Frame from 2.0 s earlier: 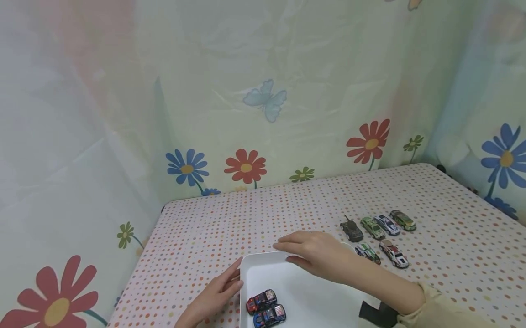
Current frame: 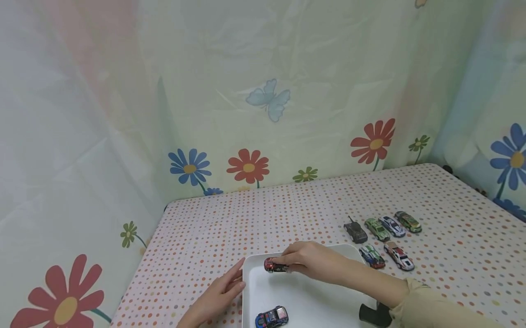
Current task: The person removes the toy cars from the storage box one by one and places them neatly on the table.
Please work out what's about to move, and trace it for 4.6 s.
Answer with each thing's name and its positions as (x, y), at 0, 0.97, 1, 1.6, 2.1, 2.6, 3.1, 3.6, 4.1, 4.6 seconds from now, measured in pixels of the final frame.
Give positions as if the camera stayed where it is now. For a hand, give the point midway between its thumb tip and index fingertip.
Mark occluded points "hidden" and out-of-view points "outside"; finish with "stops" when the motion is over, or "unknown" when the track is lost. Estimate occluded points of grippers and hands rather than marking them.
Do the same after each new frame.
red and black toy car: (277, 265) (331, 235) (333, 235) (377, 233) (414, 234) (418, 246) (419, 251) stops
right hand: (291, 267) (348, 236) (350, 236) (392, 236) (429, 238) (432, 246) (431, 253) (401, 234) (304, 270) (287, 322)

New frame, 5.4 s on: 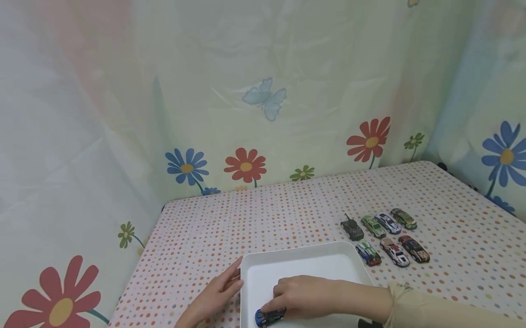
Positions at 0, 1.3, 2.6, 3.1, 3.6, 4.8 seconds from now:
blue toy car: (270, 316) (291, 285) (351, 225) (412, 221) (427, 230) (430, 244)
right hand: (283, 315) (306, 282) (373, 225) (431, 222) (446, 231) (444, 249)

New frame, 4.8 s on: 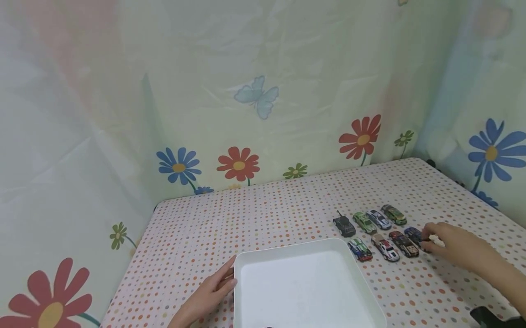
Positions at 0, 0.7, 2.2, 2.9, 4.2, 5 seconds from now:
red and yellow toy car: hidden hidden hidden hidden (323, 239) (379, 266)
right hand: (432, 244) (295, 253) outside outside (332, 242) (388, 269)

